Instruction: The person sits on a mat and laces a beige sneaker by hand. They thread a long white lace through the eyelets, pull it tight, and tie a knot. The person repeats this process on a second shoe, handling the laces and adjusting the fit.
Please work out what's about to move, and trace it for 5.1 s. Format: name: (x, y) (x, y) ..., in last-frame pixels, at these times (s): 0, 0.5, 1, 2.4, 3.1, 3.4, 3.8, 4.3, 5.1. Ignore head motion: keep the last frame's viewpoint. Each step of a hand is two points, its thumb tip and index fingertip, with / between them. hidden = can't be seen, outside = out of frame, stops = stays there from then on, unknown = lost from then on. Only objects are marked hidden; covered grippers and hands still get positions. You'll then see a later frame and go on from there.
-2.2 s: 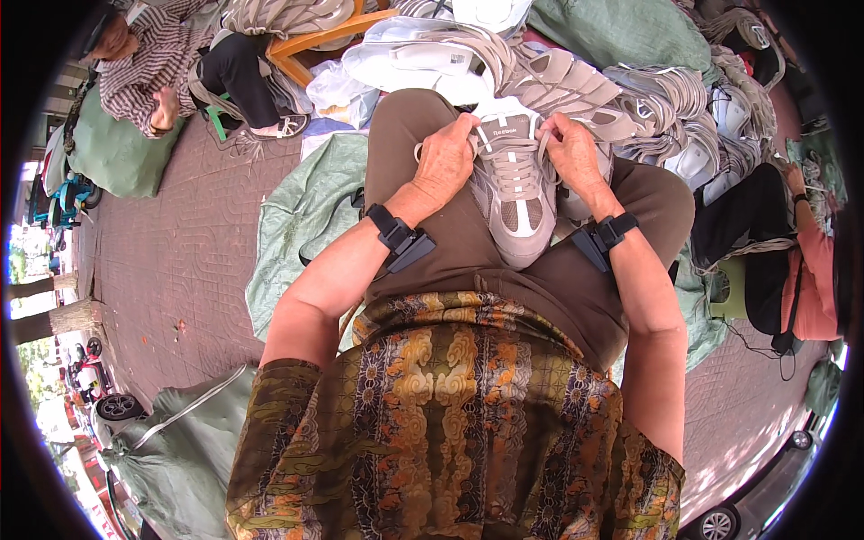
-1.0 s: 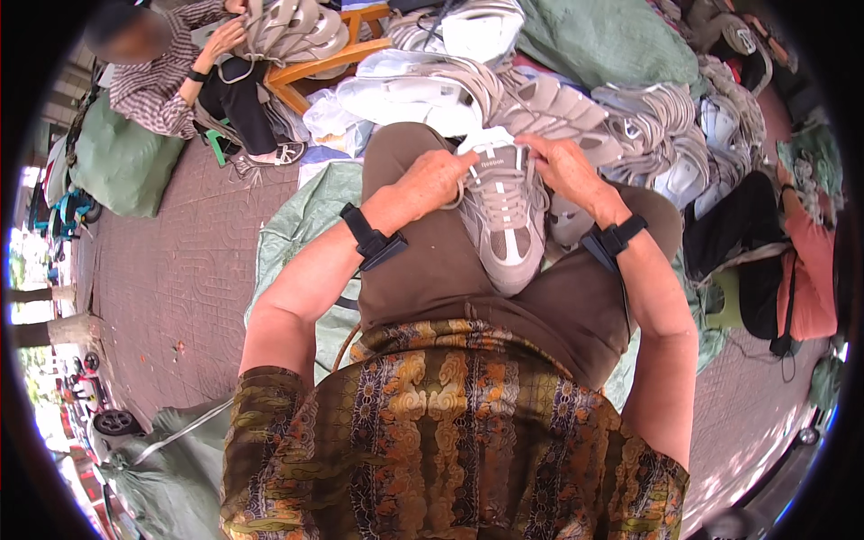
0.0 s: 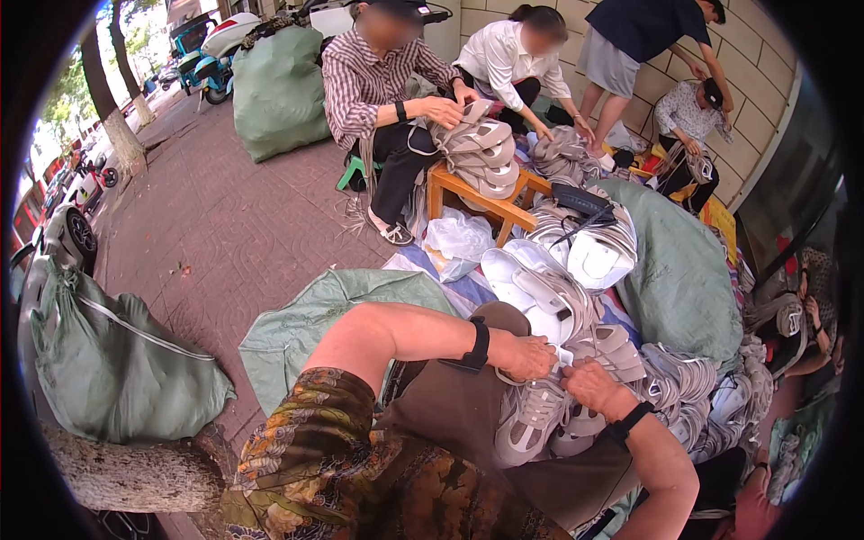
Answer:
left hand: (530, 380)/(532, 374) (538, 382)/(530, 373) (539, 377)/(539, 374) (530, 354)/(529, 348) (541, 356)/(538, 355) (543, 355)/(540, 352) (539, 366)/(536, 358) (552, 360)/(549, 355) (526, 351)/(532, 350)
right hand: (575, 387)/(571, 387) (571, 384)/(573, 384) (571, 383)/(571, 380) (574, 399)/(578, 395) (585, 378)/(589, 375) (587, 382)/(592, 380) (580, 391)/(586, 388) (585, 392)/(590, 392) (583, 387)/(587, 385)

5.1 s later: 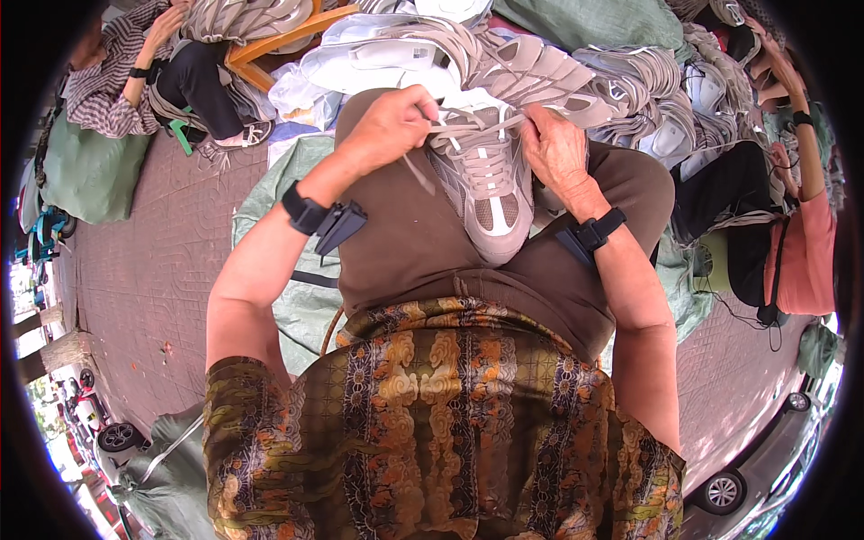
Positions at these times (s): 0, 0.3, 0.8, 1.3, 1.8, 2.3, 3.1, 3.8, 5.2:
flat beige shoelace: (483, 148) (479, 148) (476, 150) (483, 147) (485, 147) (488, 149) (485, 148) (482, 153) (464, 134)
left hand: (422, 124)/(430, 119) (383, 145)/(386, 137) (395, 141)/(402, 127) (445, 162)/(445, 162) (446, 137)/(447, 140) (442, 125)/(445, 123) (439, 129)/(437, 126) (431, 147)/(434, 149) (433, 199)/(440, 194)
right hand: (527, 121)/(530, 117) (513, 127)/(520, 130) (518, 112)/(521, 110) (500, 101)/(503, 106) (549, 90)/(548, 92) (557, 110)/(559, 101) (510, 134)/(516, 128) (514, 130)/(516, 124) (528, 244)/(525, 222)

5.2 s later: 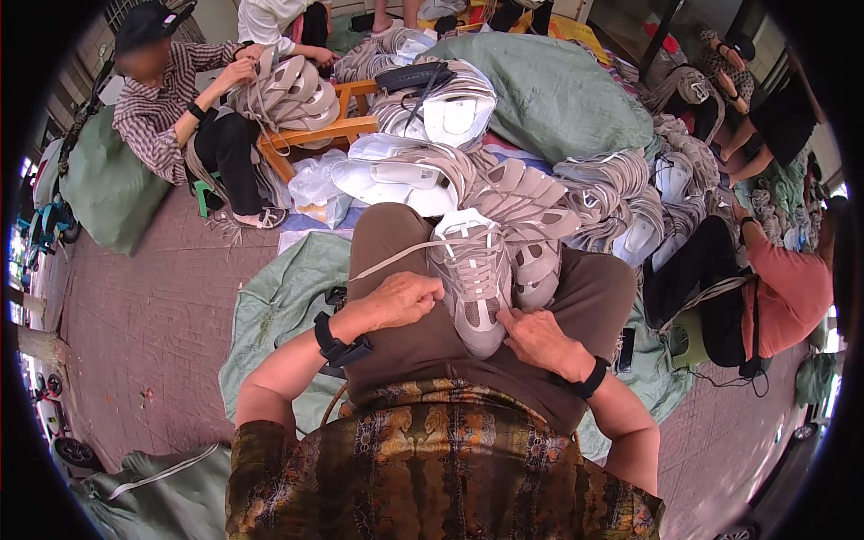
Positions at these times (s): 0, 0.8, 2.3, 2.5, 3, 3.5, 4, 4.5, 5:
beige sneaker upper, laced: (474, 279) (474, 278) (470, 254) (466, 252) (469, 252) (467, 255) (459, 239) (479, 259) (481, 263)
left hand: (431, 300)/(436, 297) (435, 315)/(438, 310) (448, 304)/(476, 260) (444, 297)/(471, 257) (459, 290)/(480, 259) (464, 289)/(484, 258) (436, 248)/(451, 221) (392, 207)/(400, 164) (387, 154)/(399, 145)
right hand: (510, 340)/(507, 322) (497, 340)/(498, 332) (503, 294)/(502, 298) (500, 302)/(497, 304) (492, 310)/(501, 307) (489, 310)/(486, 296) (486, 304)/(474, 271) (514, 296)/(519, 286) (510, 267)/(514, 230)

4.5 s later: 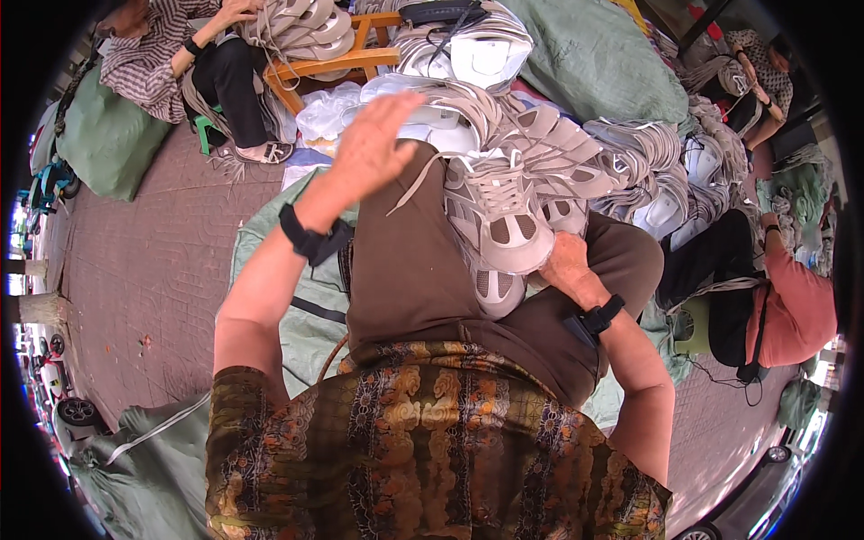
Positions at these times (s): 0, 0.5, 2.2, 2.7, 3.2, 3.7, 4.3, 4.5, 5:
beige Reebok sneaker upper: hidden hidden hidden (518, 218) (513, 203) (520, 203) (521, 197) (521, 201) (514, 201)
bundle of beige and white shoe uppers: (466, 121) (473, 118) (488, 111) (512, 104) (506, 108) (508, 111) (507, 104) (519, 106) (505, 99)
left hand: (410, 143)/(424, 97) (407, 87)/(421, 79) (429, 67)/(441, 58) (448, 57)/(455, 52) (430, 66)/(445, 56) (446, 81)/(457, 69) (442, 73)/(441, 67) (466, 76)/(466, 65) (443, 62)/(439, 51)
right hand: (533, 253)/(539, 243) (533, 222)/(542, 183) (538, 209)/(529, 194) (560, 164)/(551, 166) (558, 153)/(547, 159) (555, 152)/(559, 147) (541, 150)/(537, 147) (576, 168)/(574, 164) (545, 135)/(546, 135)

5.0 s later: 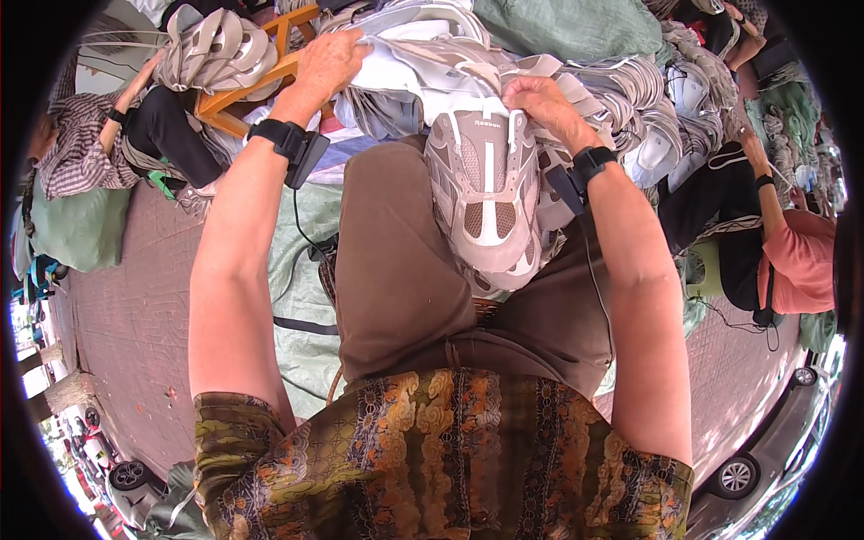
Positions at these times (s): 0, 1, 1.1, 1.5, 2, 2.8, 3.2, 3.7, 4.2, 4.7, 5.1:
beige Reebok sneaker upper: (486, 185) (472, 202) (475, 205) (477, 197) (487, 201) (493, 195) (482, 184) stops
bundle of beige and white shoe uppers: (452, 70) (457, 83) (461, 87) (462, 88) (456, 81) (451, 97) (463, 80) stops
left hand: (370, 48)/(364, 36) (379, 52)/(381, 49) (375, 51)/(376, 47) (371, 75)/(367, 62) (382, 58)/(380, 52) (383, 119)/(380, 92) (422, 219)/(432, 197) (433, 282)/(441, 274) (414, 247)/(418, 249) (410, 253)/(412, 259) (415, 256)/(416, 259)
right hand: (508, 100)/(510, 100) (534, 153)/(523, 145) (533, 167)/(522, 146) (537, 162)/(522, 145) (515, 119)/(511, 127) (532, 123)/(528, 123) (578, 192)/(574, 184) (643, 271)/(639, 269) (578, 319)/(575, 319) (580, 277)/(585, 276) (595, 265)/(589, 273)

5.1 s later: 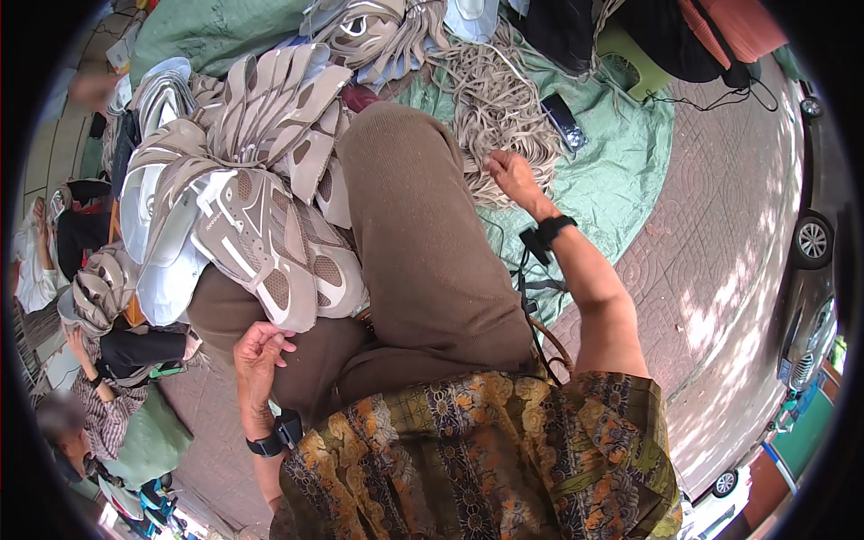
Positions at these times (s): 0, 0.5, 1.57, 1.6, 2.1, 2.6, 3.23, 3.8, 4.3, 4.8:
beige Reebok sneaker upper: (259, 247) (259, 247) (259, 247) (259, 247) (259, 247) (259, 247) (269, 245) (275, 240) (275, 233) (273, 232)
flat beige shoelace: (487, 165) (439, 345) (316, 407) (317, 393) (288, 378) (318, 367) (303, 272) (307, 262) (308, 252) (314, 257)
left hand: (279, 334)/(284, 333) (346, 421)/(343, 396) (199, 423)/(208, 418) (194, 423)/(204, 418) (182, 445)/(187, 439) (200, 442)/(201, 438) (303, 314)/(276, 286) (305, 303)/(284, 272) (312, 298)/(286, 258) (312, 296)/(291, 257)
right hand: (488, 160)/(492, 171) (406, 428)/(408, 415) (832, 251)/(800, 254) (818, 220)/(786, 222) (670, 132)/(664, 119) (661, 112)/(650, 93) (283, 224)/(281, 224) (302, 222)/(289, 223) (299, 220)/(289, 221) (291, 221)/(282, 222)

